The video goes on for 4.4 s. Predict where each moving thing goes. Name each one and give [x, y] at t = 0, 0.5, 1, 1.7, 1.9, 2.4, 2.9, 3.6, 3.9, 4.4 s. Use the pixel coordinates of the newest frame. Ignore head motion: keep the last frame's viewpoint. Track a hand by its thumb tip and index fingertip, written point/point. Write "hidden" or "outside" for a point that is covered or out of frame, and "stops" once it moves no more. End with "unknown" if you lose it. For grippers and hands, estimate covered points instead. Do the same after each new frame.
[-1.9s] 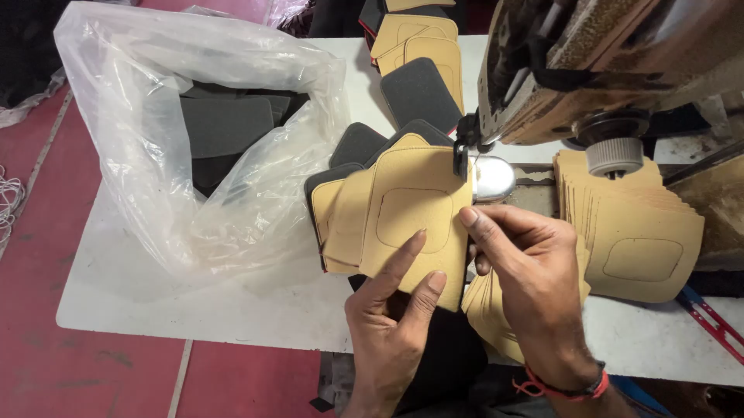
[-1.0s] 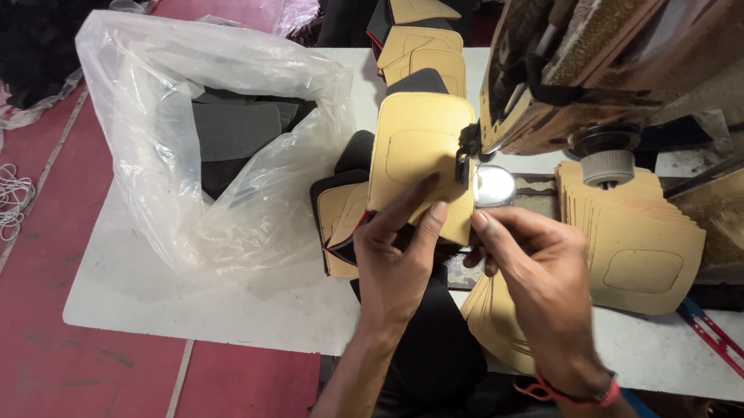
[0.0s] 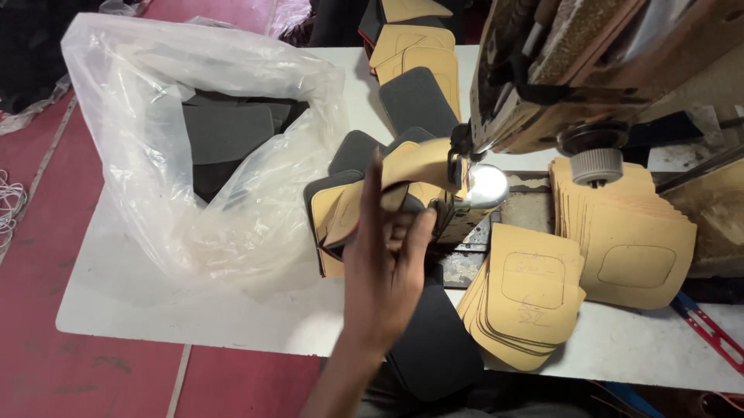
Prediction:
yellow panel with handwriting: [534, 282] [534, 282] [529, 278] [513, 259] [530, 245] [450, 295] [436, 301] [413, 286] [407, 275] [411, 276]
black rounded panel: [432, 337] [419, 329] [420, 337] [396, 310] [394, 314] [382, 268] [371, 277] hidden hidden hidden
left hand: [429, 224]/[383, 163] [427, 346]/[371, 322] [400, 346]/[394, 348] [386, 331]/[373, 298] [384, 332]/[381, 306] [384, 337]/[411, 297] [340, 295]/[416, 272] [406, 313]/[391, 267] [398, 305]/[382, 264] [402, 307]/[387, 265]

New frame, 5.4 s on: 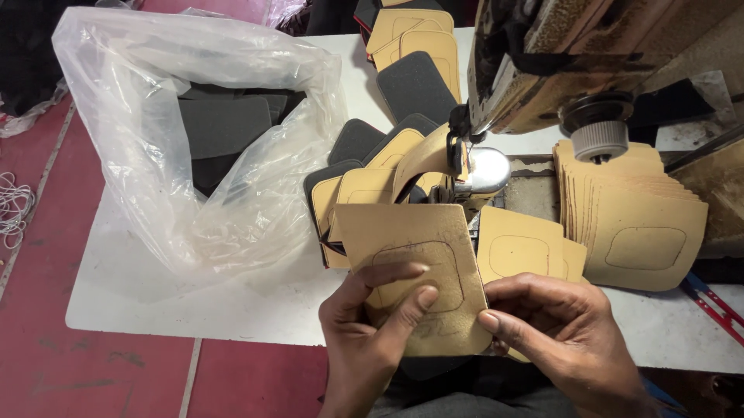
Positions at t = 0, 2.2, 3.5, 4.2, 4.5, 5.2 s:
yellow panel with handwriting: [416, 276] [408, 211] [401, 148] [394, 139] [373, 177] [384, 177]
left hand: [431, 302]/[419, 275] [412, 226]/[415, 178] [403, 194]/[410, 153] [406, 171]/[406, 139] [406, 204]/[392, 171] [355, 200]/[344, 178]

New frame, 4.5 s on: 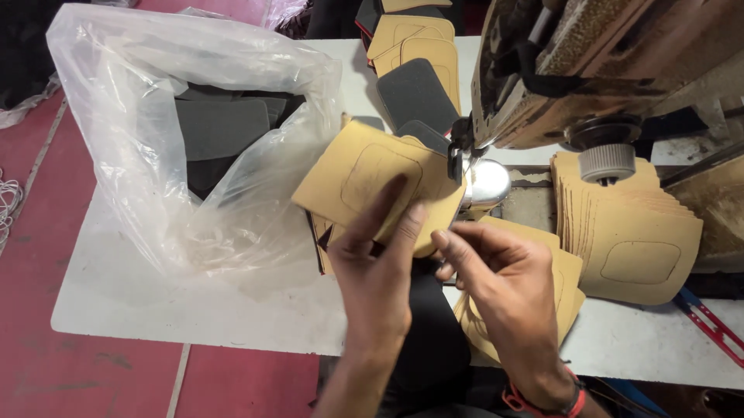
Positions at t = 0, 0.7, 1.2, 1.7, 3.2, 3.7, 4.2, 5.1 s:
yellow panel with handwriting: [381, 186] [392, 185] [394, 178] [396, 219] [416, 147] [416, 114] [409, 155] [409, 155]
yellow panel with outline and dot: [525, 273] [525, 273] [525, 273] [525, 273] [525, 273] [525, 273] [525, 273] [542, 270]
left hand: [415, 214]/[401, 180] [362, 208]/[351, 185] [362, 200]/[360, 183] [393, 261]/[381, 221] [444, 199]/[437, 161] [456, 160]/[447, 126] [442, 208]/[388, 154] [425, 340]/[369, 313]
right hand: [441, 242]/[435, 229] [464, 222]/[454, 229] [465, 207]/[453, 220] [461, 219]/[446, 218] [480, 225]/[467, 216] unknown

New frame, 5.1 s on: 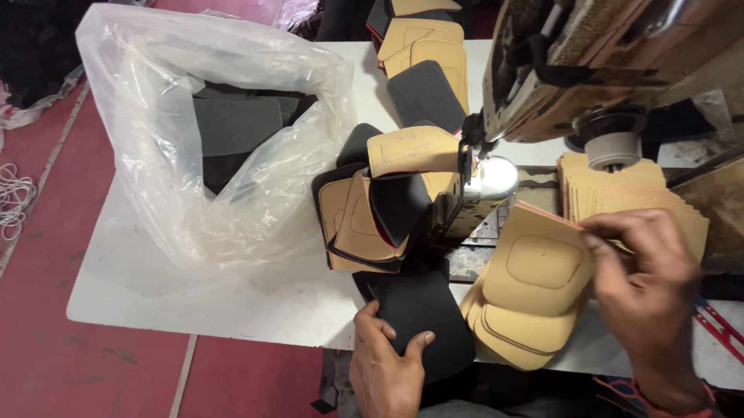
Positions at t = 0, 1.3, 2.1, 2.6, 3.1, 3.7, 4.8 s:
yellow panel with outline and dot: [539, 260] [486, 274] [448, 278] [413, 264] [410, 255] [409, 257] [428, 267]
black rounded panel: [418, 316] [399, 273] hidden hidden hidden hidden hidden
left hand: [426, 335]/[371, 308] [427, 323]/[427, 274] [440, 294]/[440, 264] [415, 290]/[397, 244] [411, 279]/[387, 234] [407, 277]/[379, 235] [443, 292]/[436, 246]
right hand: [593, 240]/[588, 226] [514, 309]/[509, 260] [479, 318]/[465, 266] [525, 302]/[504, 247] [493, 316]/[481, 281] [485, 326]/[478, 291] [488, 246]/[465, 252]

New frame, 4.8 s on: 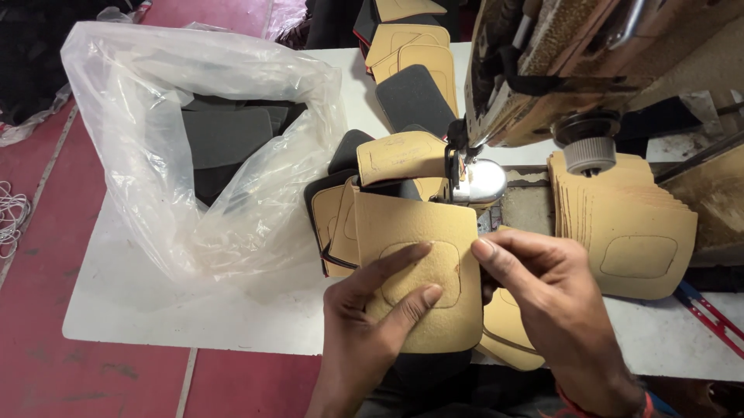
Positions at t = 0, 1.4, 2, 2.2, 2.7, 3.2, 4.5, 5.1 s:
yellow panel with outline and dot: [418, 275] [400, 214] [396, 194] [393, 183] [391, 155] [392, 134] [377, 186] [379, 169]
black rounded panel: hidden hidden hidden [397, 266] [401, 238] [405, 212] hidden hidden
left hand: [437, 299]/[428, 254] [418, 242]/[415, 196] [413, 213]/[409, 169] [409, 229]/[410, 177] [406, 203]/[414, 166] [412, 181]/[413, 143] [334, 209]/[318, 173] [352, 198]/[347, 164]

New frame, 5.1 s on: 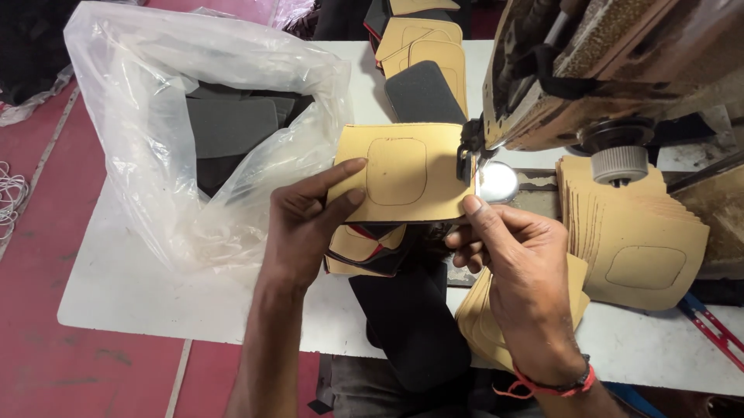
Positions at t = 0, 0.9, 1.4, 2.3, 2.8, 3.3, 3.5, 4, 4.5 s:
yellow panel with outline and dot: [398, 172] [409, 225] [420, 203] [428, 135] [421, 107] [443, 142] stops
yellow panel with red underside: [555, 281] [555, 281] [555, 281] [555, 281] [555, 281] [555, 281] [568, 289] [569, 293] [591, 290]
left hand: [361, 198]/[357, 164] [434, 289]/[426, 240] [439, 264]/[437, 223] [449, 189]/[445, 150] [463, 162]/[451, 125] [389, 252]/[356, 243] [373, 249]/[354, 230] [389, 248]/[374, 228] [529, 308]/[510, 259]
right hand: [472, 205]/[453, 221] [465, 222]/[452, 214] [476, 214]/[463, 215] [605, 221]/[611, 203] unknown

